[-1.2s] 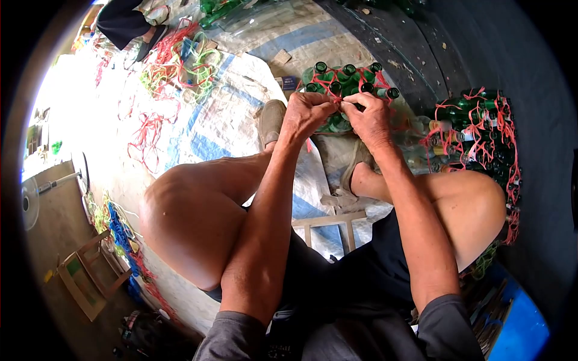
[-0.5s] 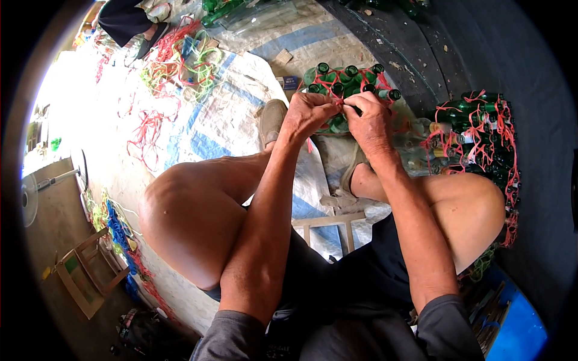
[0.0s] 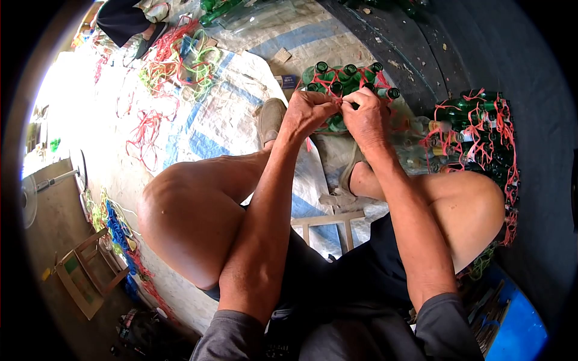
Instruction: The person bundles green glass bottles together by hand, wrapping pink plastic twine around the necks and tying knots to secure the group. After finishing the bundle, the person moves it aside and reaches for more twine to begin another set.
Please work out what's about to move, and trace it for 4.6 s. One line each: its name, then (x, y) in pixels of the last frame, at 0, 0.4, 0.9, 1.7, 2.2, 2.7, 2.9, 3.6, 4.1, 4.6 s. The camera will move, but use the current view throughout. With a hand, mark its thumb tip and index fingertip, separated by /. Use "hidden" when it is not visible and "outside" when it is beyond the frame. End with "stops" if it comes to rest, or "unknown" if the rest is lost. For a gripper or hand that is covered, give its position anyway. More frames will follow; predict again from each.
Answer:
pink plastic twine: (339, 100) (340, 99) (344, 106) (345, 107) (346, 112) (349, 121) (349, 123) (348, 125) (352, 122) (352, 122)
cigarette: hidden hidden hidden hidden hidden hidden hidden hidden (333, 43) (298, 70)
left hand: (337, 105)/(338, 104) (338, 104)/(338, 104) (338, 105)/(339, 105) (338, 104)/(340, 103) (340, 107)/(340, 106) (339, 107)/(343, 105) (340, 108)/(341, 103) (336, 104)/(335, 98) (333, 44)/(332, 34) (285, 78)/(288, 63)
right hand: (346, 101)/(345, 99) (346, 103)/(350, 104) (351, 119)/(356, 119) (345, 117)/(348, 126) (347, 127)/(350, 134) (340, 153)/(344, 160) (339, 157)/(343, 163) (338, 157)/(339, 157) (341, 178)/(342, 180) (493, 201)/(496, 197)

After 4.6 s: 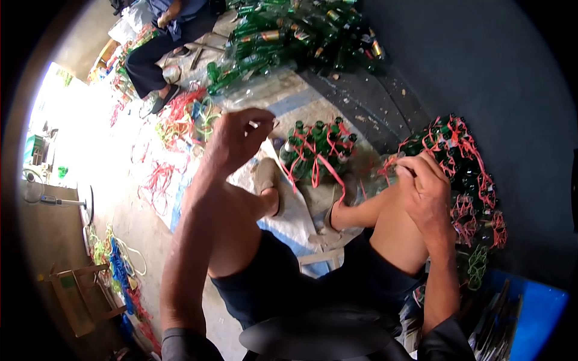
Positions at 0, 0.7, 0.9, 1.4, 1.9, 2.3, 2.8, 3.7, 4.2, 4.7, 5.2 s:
cigarette: (274, 123) (278, 119) (285, 134) (290, 132) (295, 129) (299, 128) (341, 76) hidden hidden hidden hidden
left hand: (267, 126)/(269, 120) (278, 136)/(277, 129) (276, 137)/(279, 126) (281, 136)/(283, 126) (289, 132)/(291, 125) (297, 129)/(297, 120) (337, 84)/(334, 78) (298, 78)/(306, 76) (290, 101)/(296, 95) (276, 114)/(282, 105) (275, 113)/(278, 103)
right hand: (404, 168)/(404, 164) (413, 163)/(415, 160) (412, 162)/(414, 160) (394, 164)/(401, 159) (398, 170)/(403, 165) (430, 186)/(430, 180) (355, 146)/(352, 134) (316, 150)/(310, 131) (309, 150)/(307, 140) (309, 146)/(310, 135) (310, 145)/(310, 132)

